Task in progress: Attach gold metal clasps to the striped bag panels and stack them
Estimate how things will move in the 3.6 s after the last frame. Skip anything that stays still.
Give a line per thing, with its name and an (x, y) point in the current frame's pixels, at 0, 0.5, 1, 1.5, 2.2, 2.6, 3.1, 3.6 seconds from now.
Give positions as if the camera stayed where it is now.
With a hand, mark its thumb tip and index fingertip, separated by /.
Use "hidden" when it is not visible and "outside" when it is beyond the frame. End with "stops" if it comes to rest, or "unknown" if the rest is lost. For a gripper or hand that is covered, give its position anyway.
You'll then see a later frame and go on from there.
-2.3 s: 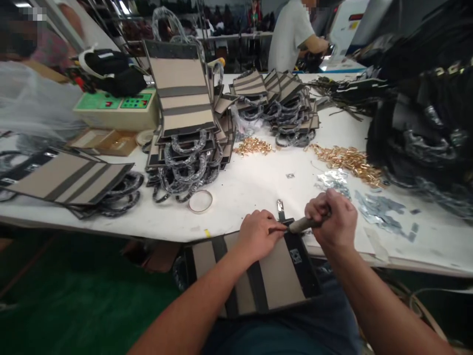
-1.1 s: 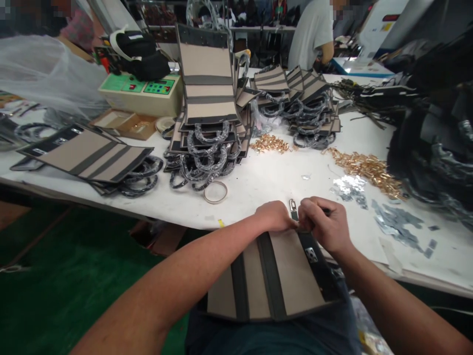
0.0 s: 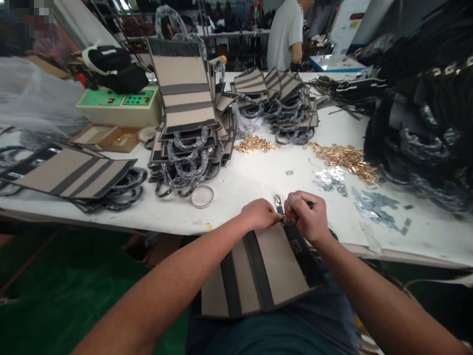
striped beige and black bag panel: (256, 269) (251, 266) (252, 264) (253, 258) (252, 262) (248, 261) (248, 262) (233, 288)
metal hand tool with wrapped grip: (297, 212) (300, 214) (301, 211) (322, 230) (308, 244) (293, 250) (307, 248) outside
left hand: (283, 217)/(274, 223) (298, 310)/(304, 258) (300, 302)/(303, 254) (295, 297)/(302, 252) (292, 301)/(302, 253) (290, 299)/(299, 251) (293, 301)/(300, 256) (282, 302)/(291, 269)
right hand: (290, 196)/(296, 216) (290, 197)/(295, 217) (287, 196)/(291, 214) (323, 204)/(326, 223) (294, 227)/(303, 249) (277, 240)/(291, 259) (301, 228)/(305, 251) outside

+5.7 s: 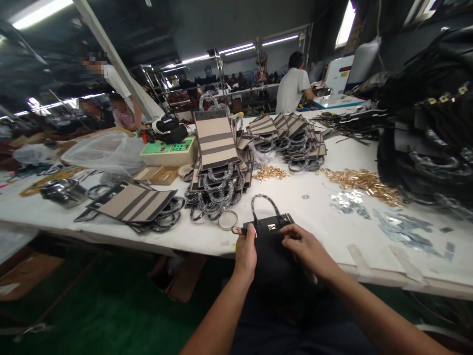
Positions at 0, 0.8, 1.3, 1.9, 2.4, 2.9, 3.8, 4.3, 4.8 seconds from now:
striped beige and black bag panel: (273, 254) (273, 246) (273, 244) (274, 239) (274, 239) (274, 241) (274, 243) (277, 242) (285, 241)
metal hand tool with wrapped grip: (297, 240) (283, 234) (280, 210) (267, 194) (262, 203) (262, 205) (262, 206) (283, 220) (329, 236)
left hand: (251, 223)/(258, 226) (257, 225)/(264, 221) (255, 224)/(263, 218) (254, 224)/(262, 220) (255, 224)/(263, 219) (255, 224)/(263, 221) (256, 224)/(266, 222) (255, 221)/(263, 216) (250, 221)/(251, 213)
right hand: (283, 238)/(281, 233) (279, 228)/(275, 218) (282, 215)/(273, 210) (262, 177)/(265, 183) (254, 187)/(258, 192) (253, 190)/(257, 195) (252, 191)/(257, 196) (277, 225)/(274, 216) (315, 219)/(314, 218)

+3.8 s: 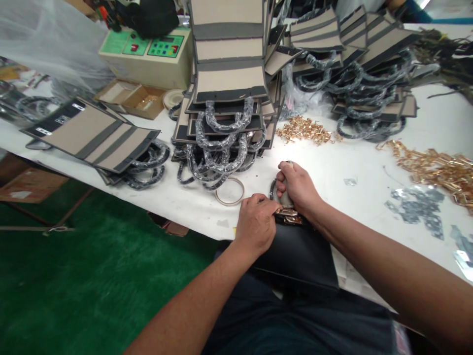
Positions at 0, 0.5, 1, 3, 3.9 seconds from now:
striped beige and black bag panel: (292, 249) (303, 259) (333, 286) hidden outside
metal hand tool with wrapped grip: (287, 189) (323, 229) (430, 307) outside (390, 250)
left hand: (269, 213)/(285, 212) (271, 213)/(286, 210) (277, 240)/(274, 213) outside (325, 295)/(314, 281)
right hand: (276, 162)/(281, 171) (310, 233)/(308, 217) (420, 272)/(401, 256) outside (400, 263)/(398, 241)

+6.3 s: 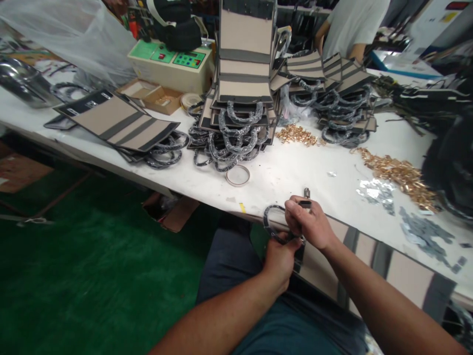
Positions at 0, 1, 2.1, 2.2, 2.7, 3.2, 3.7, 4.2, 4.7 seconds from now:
striped beige and black bag panel: (366, 271) (369, 270) (373, 274) (386, 276) (374, 271) (362, 267) (358, 264) (363, 265) (361, 272)
metal hand tool with wrapped grip: (302, 210) (359, 229) (343, 228) (345, 227) (344, 232) (342, 232) (429, 226) (441, 223) (349, 218)
left hand: (306, 237)/(303, 237) (303, 234)/(302, 239) (293, 238)/(290, 213) (307, 237)/(313, 209) (311, 231)/(311, 206) (309, 230)/(310, 206) (301, 225)/(307, 203) stops
right hand: (284, 202)/(295, 221) (339, 220)/(337, 233) (319, 214)/(315, 214) (319, 215)/(315, 215) (319, 228)/(313, 220) (313, 225)/(308, 217) (396, 209)/(390, 208) (418, 209)/(415, 214) (316, 208)/(315, 211)

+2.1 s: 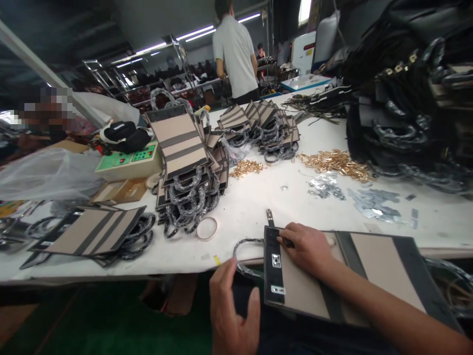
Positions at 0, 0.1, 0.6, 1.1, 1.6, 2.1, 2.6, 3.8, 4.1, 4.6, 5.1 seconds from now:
striped beige and black bag panel: (346, 278) (347, 278) (343, 275) (334, 276) (329, 275) (327, 276) (327, 286) (334, 283) (336, 284) (336, 277) (335, 273)
metal hand tool with wrapped grip: (307, 242) (307, 240) (309, 245) (308, 246) (365, 207) (381, 195) (296, 236) (292, 232) (294, 232) (300, 223) (293, 227)
left hand: (253, 281)/(241, 258) (269, 272)/(262, 243) (278, 260)/(271, 234) (277, 260)/(271, 234) (271, 257)/(269, 232) (269, 252)/(269, 233) (270, 254)/(268, 234) (268, 237)/(271, 233) (268, 236)/(267, 230) (270, 239)/(270, 237) (271, 235)/(270, 235)
right hand: (282, 238)/(281, 238) (282, 238)/(281, 239) (288, 252)/(281, 245) (282, 251)/(277, 244) (335, 204)/(335, 203) (359, 191)/(363, 194) (269, 237)/(273, 238) (278, 236)/(277, 236) (277, 236)/(277, 238) (287, 209)/(288, 215) (304, 200)/(308, 217)

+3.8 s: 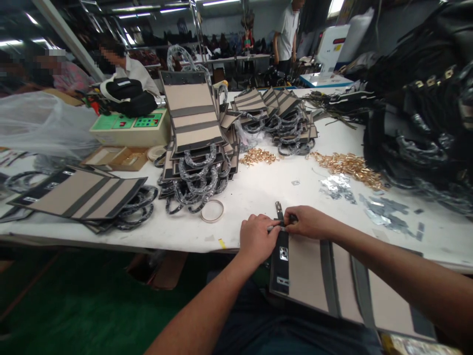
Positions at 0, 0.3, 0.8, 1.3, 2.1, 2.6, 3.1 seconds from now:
striped beige and black bag panel: (346, 279) (346, 280) (346, 273) (347, 270) (342, 271) (340, 272) (342, 268)
metal hand tool with wrapped grip: (305, 226) (307, 226) (326, 216) (314, 219) (290, 210) (290, 212) (304, 208)
right hand: (289, 228)/(287, 228) (289, 227)/(287, 229) (315, 200)/(311, 207) (332, 193)/(331, 212) (278, 196)/(289, 215) (279, 199)/(291, 216) (288, 197)/(300, 215)

